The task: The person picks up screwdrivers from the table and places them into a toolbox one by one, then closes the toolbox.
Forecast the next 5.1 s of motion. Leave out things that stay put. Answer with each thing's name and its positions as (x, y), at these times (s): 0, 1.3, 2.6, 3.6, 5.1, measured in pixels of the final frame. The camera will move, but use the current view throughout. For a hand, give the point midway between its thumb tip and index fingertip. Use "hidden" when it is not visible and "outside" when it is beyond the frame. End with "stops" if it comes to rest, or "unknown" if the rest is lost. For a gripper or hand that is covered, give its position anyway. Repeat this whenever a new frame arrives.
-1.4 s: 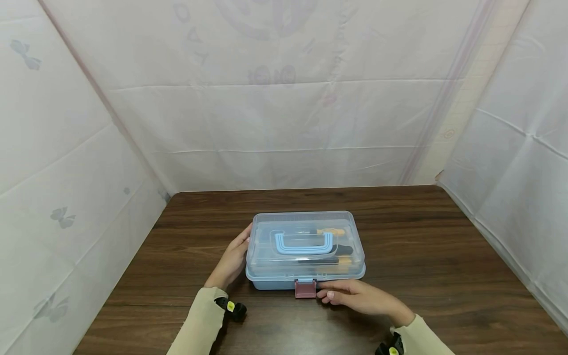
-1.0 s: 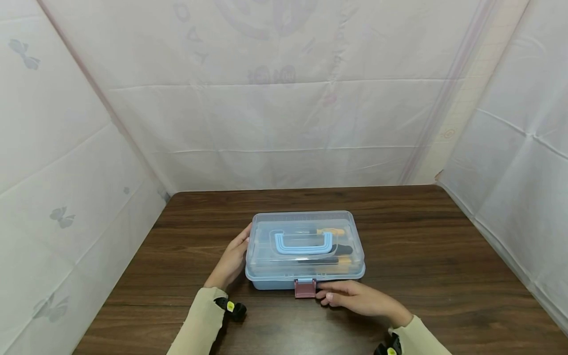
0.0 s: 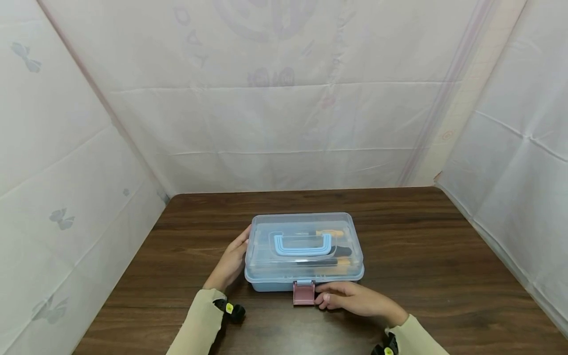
right hand: (314, 296) (309, 303) (307, 296) (305, 285) (304, 291)

